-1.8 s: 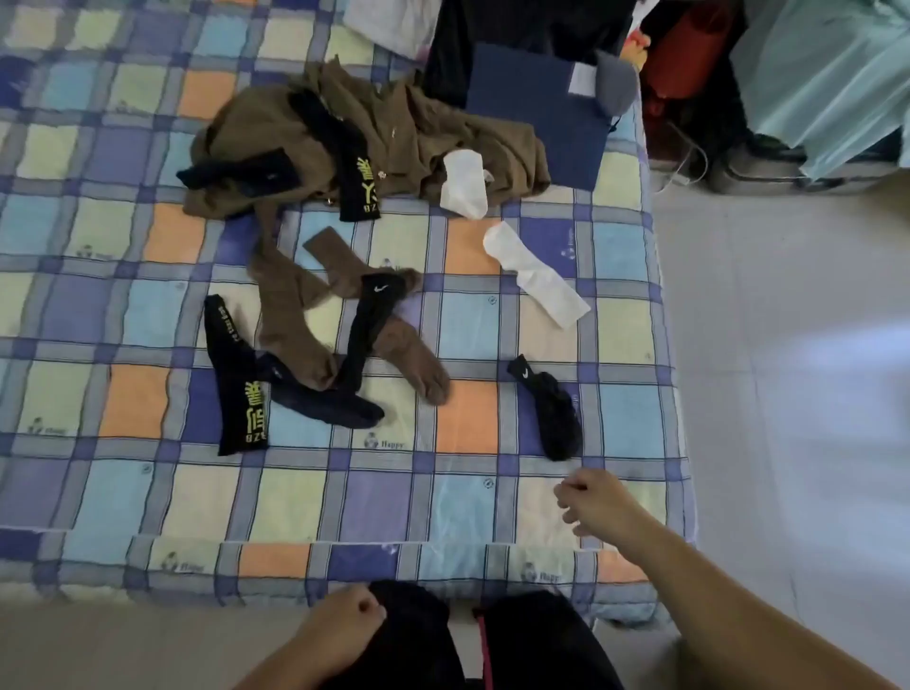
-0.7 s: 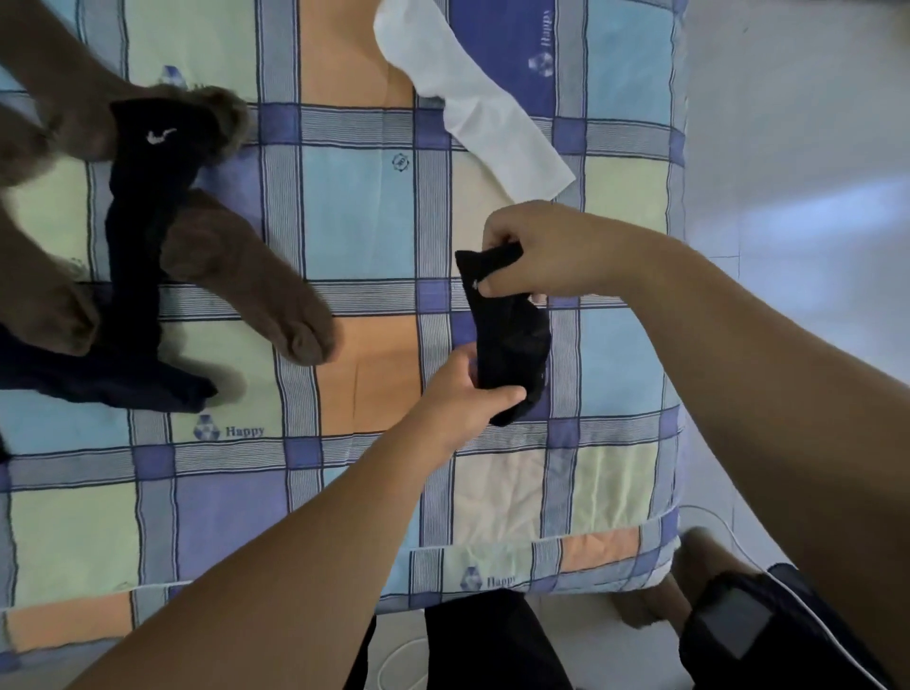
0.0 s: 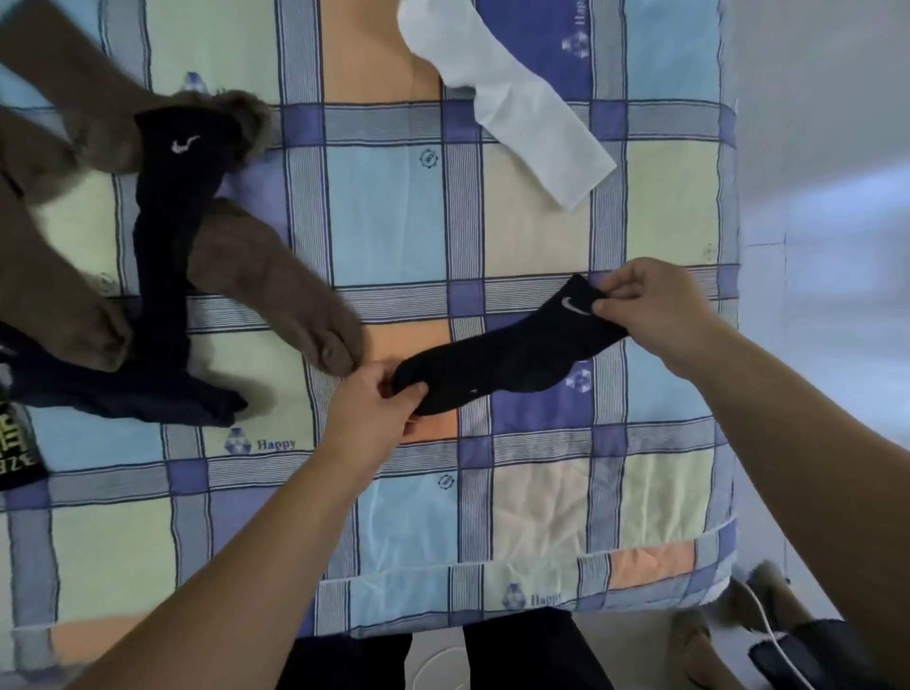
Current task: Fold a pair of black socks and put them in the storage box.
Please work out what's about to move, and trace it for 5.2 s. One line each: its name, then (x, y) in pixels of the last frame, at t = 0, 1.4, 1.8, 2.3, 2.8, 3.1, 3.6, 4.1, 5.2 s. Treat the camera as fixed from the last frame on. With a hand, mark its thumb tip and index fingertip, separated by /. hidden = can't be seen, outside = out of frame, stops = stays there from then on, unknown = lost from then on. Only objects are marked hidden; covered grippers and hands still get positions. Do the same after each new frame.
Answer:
black sock with white swoosh: (512, 356) (521, 374) (521, 374) (521, 374) (521, 374) (521, 374) (521, 374) (521, 374) (506, 390)
black sock with white swoosh: (168, 235) (165, 215) (182, 226) (138, 184) (293, 224) (420, 291) (515, 366) (513, 358) (497, 366)
left hand: (421, 382)/(417, 371) (135, 295)/(126, 295) (159, 311)/(140, 306) (35, 310)/(11, 285) (93, 273)/(118, 271) (284, 299)/(289, 305) (428, 407)/(424, 399) (430, 383)/(402, 370) (436, 372)/(415, 371)
right hand: (594, 307)/(599, 294) (170, 140)/(180, 106) (194, 151)/(214, 131) (216, 70)/(218, 75) (447, 116)/(451, 116) (581, 232)/(589, 221) (615, 325)/(619, 321) (609, 319)/(614, 316) (527, 360)/(585, 320)

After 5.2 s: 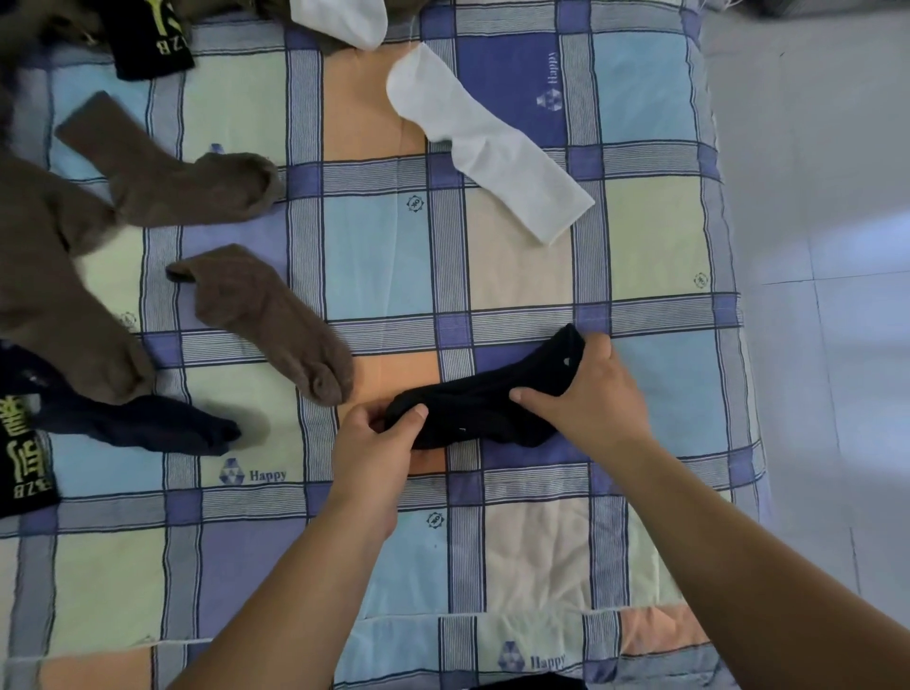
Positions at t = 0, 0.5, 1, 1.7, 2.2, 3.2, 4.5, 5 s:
black sock with white swoosh: (498, 424) (509, 421) (559, 374) (540, 395) (545, 391) (532, 689) outside outside
black sock with white swoosh: (486, 398) (502, 395) (565, 364) (543, 387) (544, 383) outside outside outside
left hand: (421, 402)/(402, 402) (427, 386)/(396, 382) (580, 403)/(565, 363) (506, 389)/(493, 396) (517, 401)/(521, 401) outside outside outside
right hand: (515, 391)/(576, 351) (560, 383)/(562, 373) (623, 332)/(565, 364) (562, 368)/(561, 368) (555, 369)/(545, 361) outside/(512, 645) outside outside

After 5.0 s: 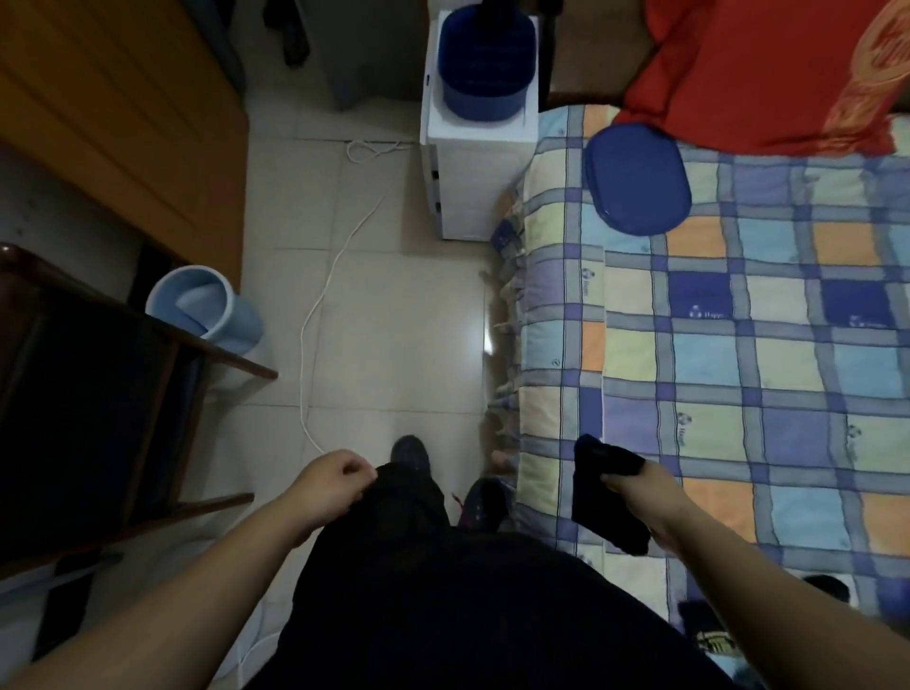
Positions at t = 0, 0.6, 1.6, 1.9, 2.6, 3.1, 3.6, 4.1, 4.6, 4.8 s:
black sock with white swoosh: (606, 495) (548, 316) (557, 119) (527, 94) (458, 57) (450, 76) (453, 90) (451, 79) (449, 88) (449, 87)
black sock with white swoosh: (604, 492) (547, 314) (556, 118) (527, 93) (458, 55) (449, 75) (453, 89) (451, 79) (449, 87) (449, 86)
left hand: (371, 474)/(372, 484) (290, 286)/(283, 291) (405, 114)/(403, 114) (398, 95)/(394, 93) (444, 72)/(443, 79) (443, 81)/(446, 74) (444, 79)/(445, 69) (444, 79)/(445, 75) stops
right hand: (608, 486)/(604, 481) (544, 298)/(542, 285) (562, 94)/(554, 95) (527, 73)/(524, 70) (461, 43)/(461, 32) (454, 65)/(454, 58) (462, 68)/(454, 72) (446, 62)/(456, 56) (454, 74)/(450, 65) (448, 82)/(445, 68)

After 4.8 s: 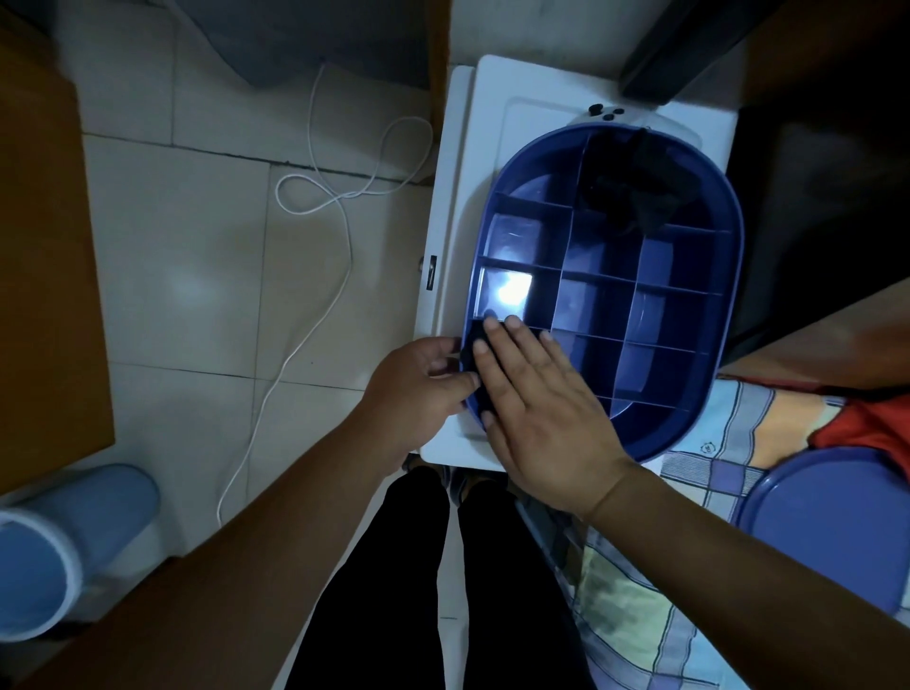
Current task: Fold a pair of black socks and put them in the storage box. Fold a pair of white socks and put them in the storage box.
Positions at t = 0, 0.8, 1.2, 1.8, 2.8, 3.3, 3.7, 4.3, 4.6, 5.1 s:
left hand: (476, 376)/(480, 343) (476, 373)/(486, 344) (475, 375)/(491, 346) (357, 633)/(339, 600) outside outside outside outside outside outside
right hand: (489, 402)/(486, 341) (460, 449)/(492, 356) (465, 437)/(489, 351) (632, 614)/(641, 602) outside outside outside outside outside outside

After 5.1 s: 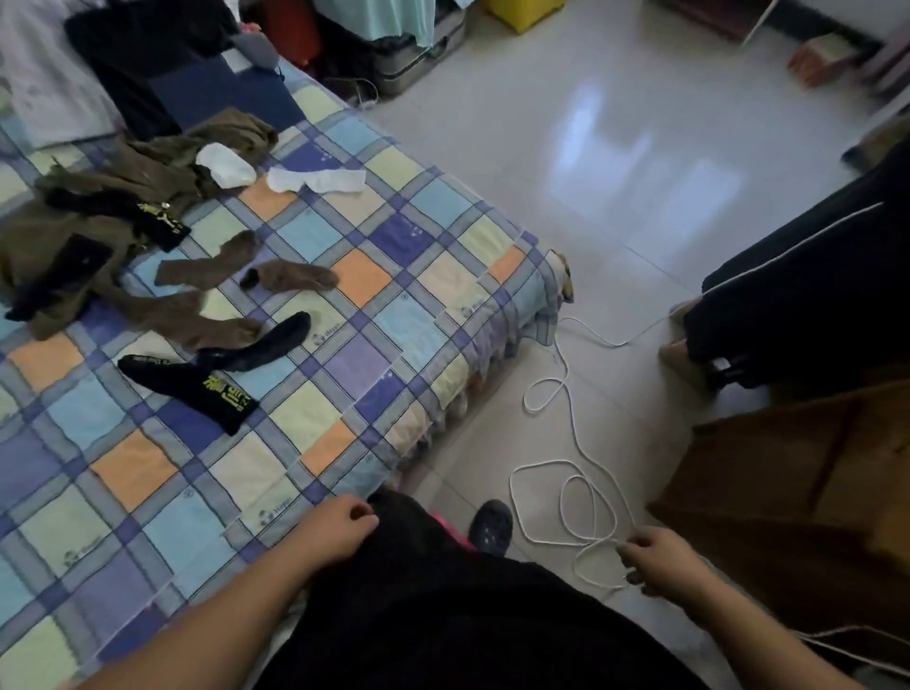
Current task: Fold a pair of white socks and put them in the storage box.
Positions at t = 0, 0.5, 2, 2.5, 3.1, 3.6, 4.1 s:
white sock: (316, 181) (316, 181) (316, 181) (312, 176) (314, 165) (379, 216) (388, 221)
left hand: (377, 516)/(377, 519) (345, 480)/(339, 482) (323, 241)/(306, 231) (314, 245)/(292, 237) stops
right hand: (624, 559)/(631, 575) (526, 380)/(536, 386) (335, 191)/(339, 203) (326, 173)/(321, 180) (320, 163)/(316, 160) (378, 208)/(379, 214) (389, 195)/(389, 195)

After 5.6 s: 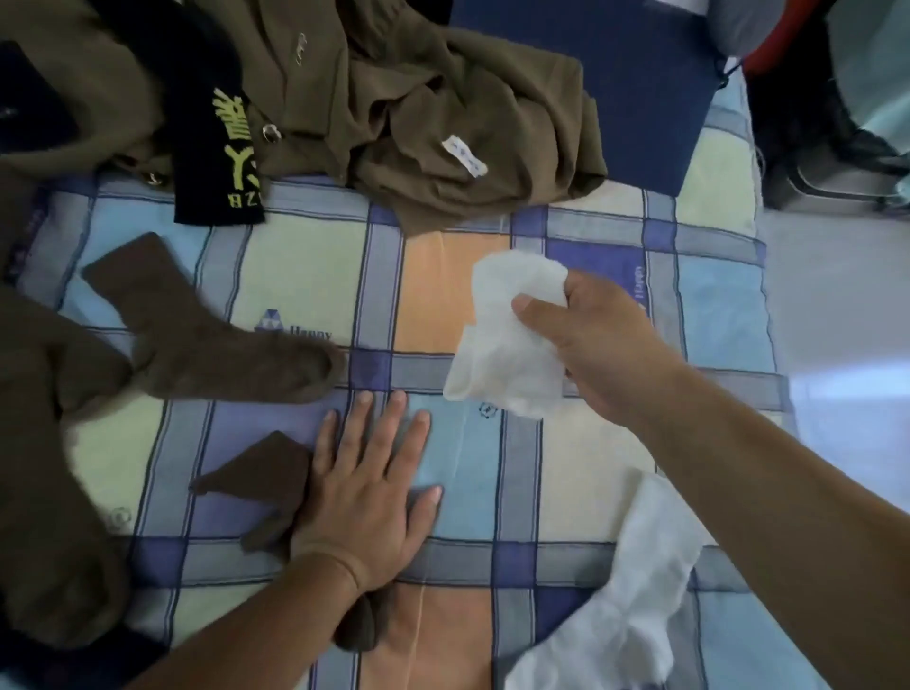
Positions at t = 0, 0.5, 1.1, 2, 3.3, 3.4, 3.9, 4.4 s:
white sock: (626, 598) (626, 598) (626, 598) (614, 627) (661, 557) (660, 576) (649, 584) (700, 571)
white sock: (509, 336) (683, 509) (611, 603) (602, 603) (626, 531) (621, 550) (612, 556) (650, 540)
left hand: (430, 486)/(417, 413) (429, 485)/(416, 414) (434, 486)/(418, 414) outside (695, 628)/(743, 615) (630, 598)/(638, 592) (623, 621)/(615, 614) (705, 591)/(724, 582)
right hand: (516, 300)/(511, 294) (737, 501)/(731, 492) outside (689, 561)/(650, 531) (668, 547)/(640, 529) (671, 543)/(644, 523) (666, 557)/(664, 531) (686, 557)/(656, 529)

